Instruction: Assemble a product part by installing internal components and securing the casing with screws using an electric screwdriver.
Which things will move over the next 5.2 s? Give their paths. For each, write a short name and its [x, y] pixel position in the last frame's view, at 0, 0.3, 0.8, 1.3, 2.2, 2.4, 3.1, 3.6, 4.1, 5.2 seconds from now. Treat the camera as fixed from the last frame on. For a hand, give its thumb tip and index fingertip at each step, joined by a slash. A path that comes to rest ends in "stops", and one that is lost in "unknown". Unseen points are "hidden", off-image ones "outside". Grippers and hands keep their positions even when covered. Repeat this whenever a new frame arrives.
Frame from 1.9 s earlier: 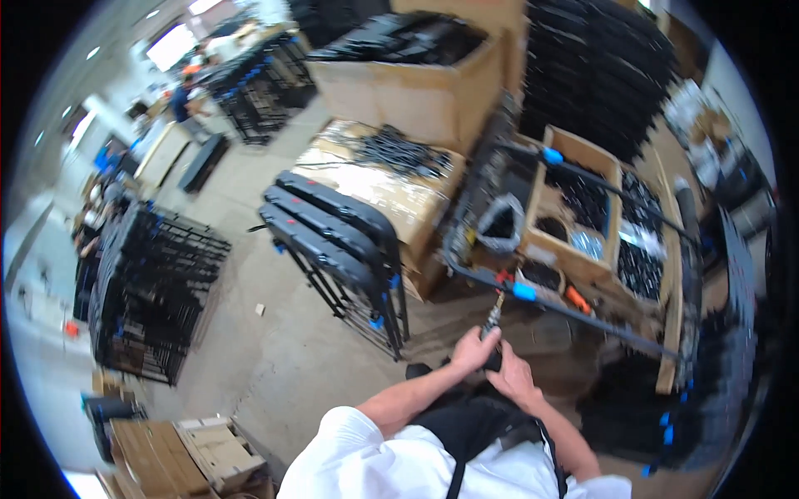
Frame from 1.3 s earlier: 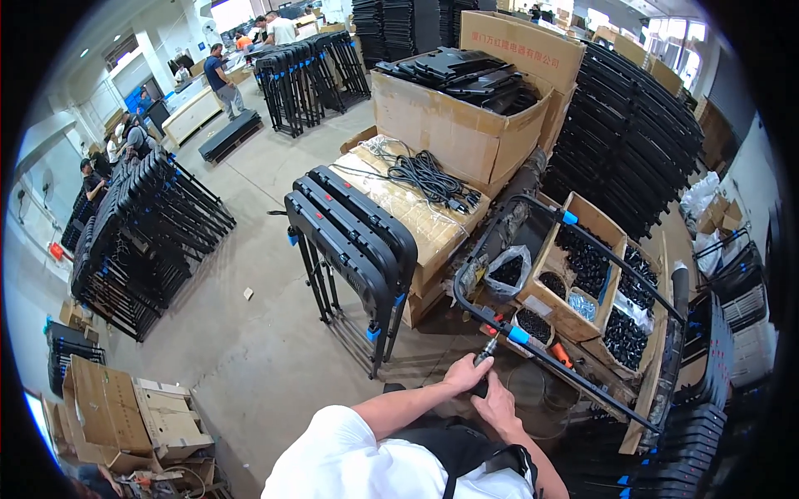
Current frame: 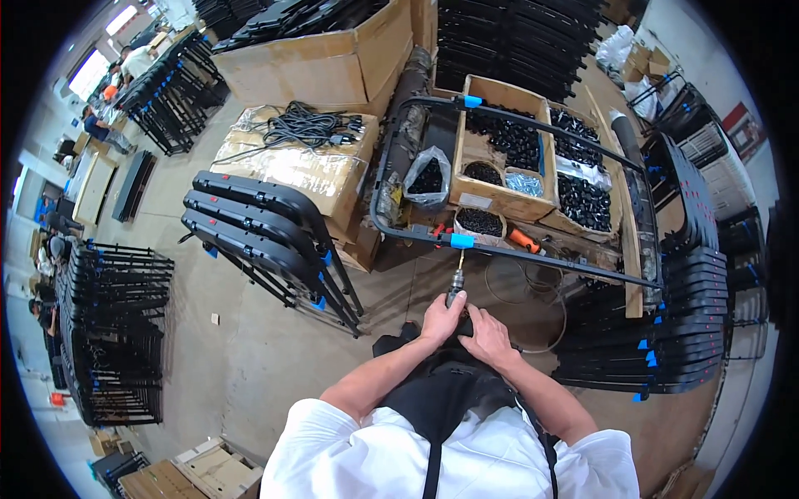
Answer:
pneumatic screwdriver: [456, 291] [452, 289] [451, 287] [452, 282] [445, 300] [457, 314] [573, 282] [603, 260] stops
black threaded foot knob: hidden hidden hidden hidden hidden hidden hidden [616, 157] [638, 161] [638, 167]
black threaded foot knob: hidden hidden hidden hidden hidden hidden hidden [578, 199] [612, 235] [651, 299]
left hand: [462, 294]/[453, 305] [459, 293]/[450, 305] [459, 290]/[449, 300] [461, 283]/[449, 292] [457, 301]/[450, 308] [466, 321]/[451, 323] [572, 222]/[568, 213] [613, 161]/[612, 158] [635, 166]/[635, 162] [636, 167]/[638, 168]
right hand: [463, 338]/[471, 307] [462, 337]/[469, 306] [463, 334]/[472, 301] [464, 330]/[474, 293] [463, 342]/[461, 320] [479, 351]/[480, 324] [586, 288]/[593, 274] [581, 204]/[581, 204] [615, 235]/[612, 227] [652, 300]/[656, 293]

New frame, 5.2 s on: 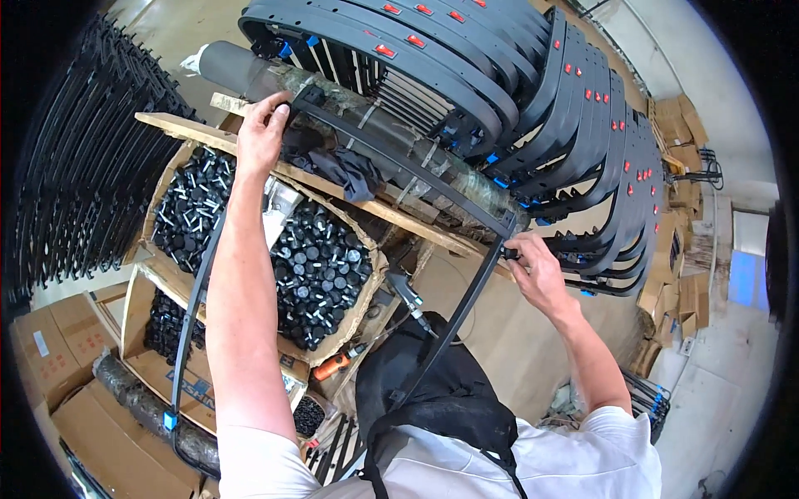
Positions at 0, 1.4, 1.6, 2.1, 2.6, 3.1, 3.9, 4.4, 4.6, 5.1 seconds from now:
black threaded foot knob: [511, 253] [512, 245] [517, 244] [516, 238] [507, 242] [505, 243] hidden hidden hidden hidden
black threaded foot knob: hidden hidden hidden hidden hidden hidden hidden [182, 243] [158, 315] [300, 410]
black threaded foot knob: hidden hidden hidden hidden hidden hidden hidden hidden [234, 229] [192, 289]
left hand: [282, 107]/[286, 96] [289, 106]/[286, 96] [286, 105]/[284, 92] [283, 104]/[279, 88] [201, 126]/[184, 119] [262, 106]/[239, 122] [211, 244]/[207, 223] [191, 250]/[187, 240] [162, 318]/[157, 301] [306, 417]/[293, 399]
right hand: [513, 264]/[511, 246] [509, 269]/[527, 248] [528, 266]/[534, 254] [510, 261]/[523, 252] [501, 248]/[516, 242] [500, 249]/[516, 241] [459, 258]/[473, 255] [249, 250]/[249, 243] [241, 236]/[233, 230] [207, 301]/[189, 290]

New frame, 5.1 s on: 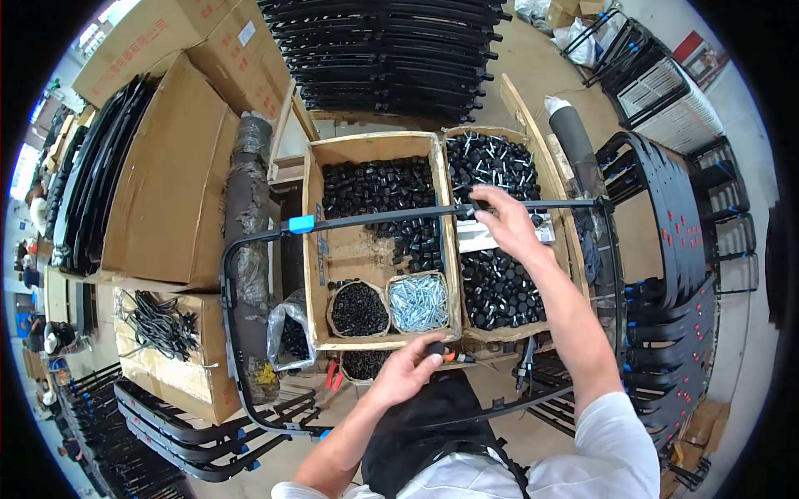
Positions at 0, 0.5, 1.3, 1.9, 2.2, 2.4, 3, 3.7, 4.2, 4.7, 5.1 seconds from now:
black threaded foot knob: [436, 349] [397, 391] [459, 422] [483, 424] [492, 417] [489, 412] [497, 408] [496, 415] [495, 412] [491, 409] [499, 410]
black threaded foot knob: [481, 202] [467, 192] [450, 182] [458, 183] [459, 187] [462, 187] [461, 185] [480, 186] [465, 182] [465, 181] [452, 191]
left hand: [437, 358]/[440, 337] [400, 401]/[403, 381] [460, 430]/[461, 412] [481, 432]/[490, 416] [482, 426]/[498, 410] [485, 421]/[496, 407] [498, 418]/[499, 408] [501, 420]/[502, 411] [490, 421]/[499, 408] [489, 417]/[487, 396] [498, 413]/[501, 401]
right hand: [480, 219]/[475, 199] [468, 201]/[465, 187] [442, 179]/[456, 173] [460, 193]/[464, 185] [445, 179]/[455, 170] [461, 190]/[471, 179] [448, 181]/[473, 174] [483, 185]/[478, 176] [478, 184]/[479, 180] [471, 185]/[472, 180] [456, 197]/[457, 179]

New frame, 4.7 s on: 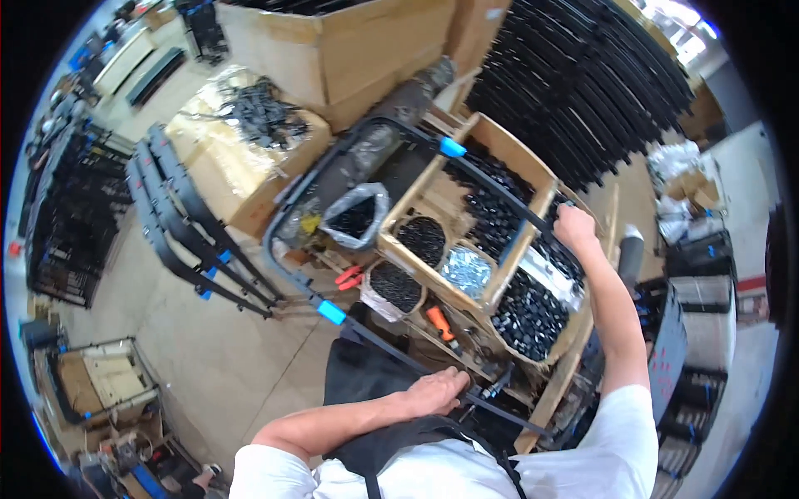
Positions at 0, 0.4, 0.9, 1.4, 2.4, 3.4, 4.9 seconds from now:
black power cord: hidden hidden hidden [242, 119] [386, 318] [392, 312] [341, 398]
left hand: [457, 400]/[468, 380] [469, 400]/[473, 393] [270, 148]/[266, 147] [242, 107]/[243, 116] [377, 335]/[374, 321] [371, 337]/[371, 319] [292, 318]/[311, 306]
right hand: [559, 227]/[560, 225] [543, 227]/[552, 217] [467, 390]/[473, 378] [461, 412]/[485, 407] [478, 412]/[487, 404] [455, 391]/[470, 391] [337, 416]/[342, 392]

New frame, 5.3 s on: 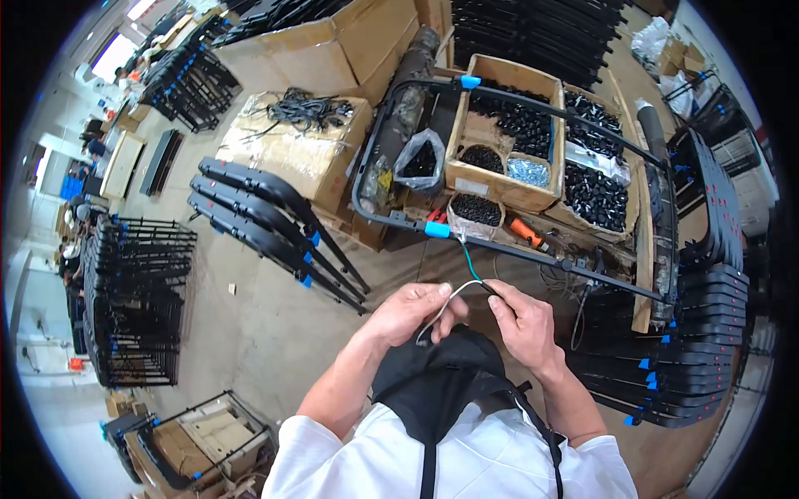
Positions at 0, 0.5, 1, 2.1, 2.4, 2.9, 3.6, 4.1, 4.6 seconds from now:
black power cord: [487, 288] [442, 296] [412, 271] [398, 268] [389, 268] [388, 250] [392, 259] [390, 241] [390, 216]
left hand: [447, 285]/[457, 310] [414, 268]/[416, 281] [398, 248]/[401, 254] [390, 238]/[401, 247] [389, 242]/[397, 249] [367, 276]/[364, 271] [378, 291]/[383, 302] [376, 284]/[383, 286] [385, 250]/[390, 250]
right hand: [494, 300]/[490, 282] [452, 309]/[454, 299] [415, 278]/[408, 288] [399, 275]/[394, 283] [391, 275]/[385, 284] [389, 255]/[379, 262] [394, 219]/[408, 230] [415, 164]/[410, 174] [386, 181]/[393, 194]

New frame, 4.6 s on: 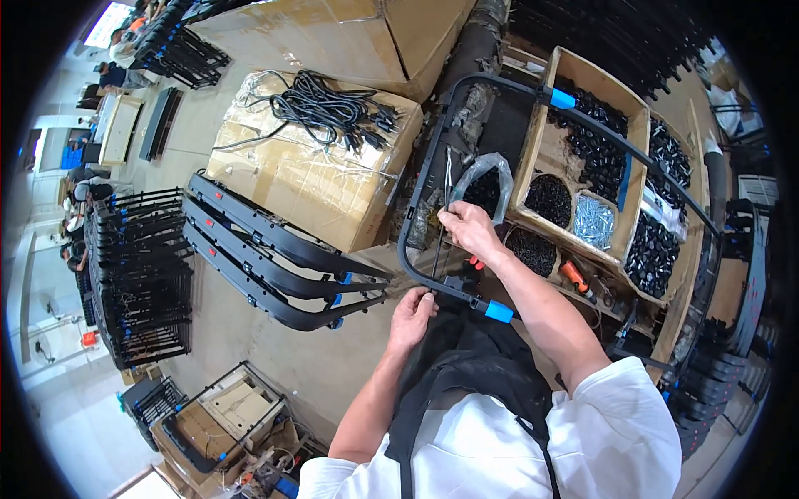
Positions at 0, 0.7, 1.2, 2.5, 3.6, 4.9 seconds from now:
black power cord: [438, 256] [445, 257] [450, 255] [443, 270] [432, 288] [450, 274]
right hand: [437, 216]/[444, 229] [491, 192]/[491, 193] [481, 206]/[488, 205] [443, 288]/[436, 285] [433, 296]/[429, 287] [458, 297]/[487, 273]

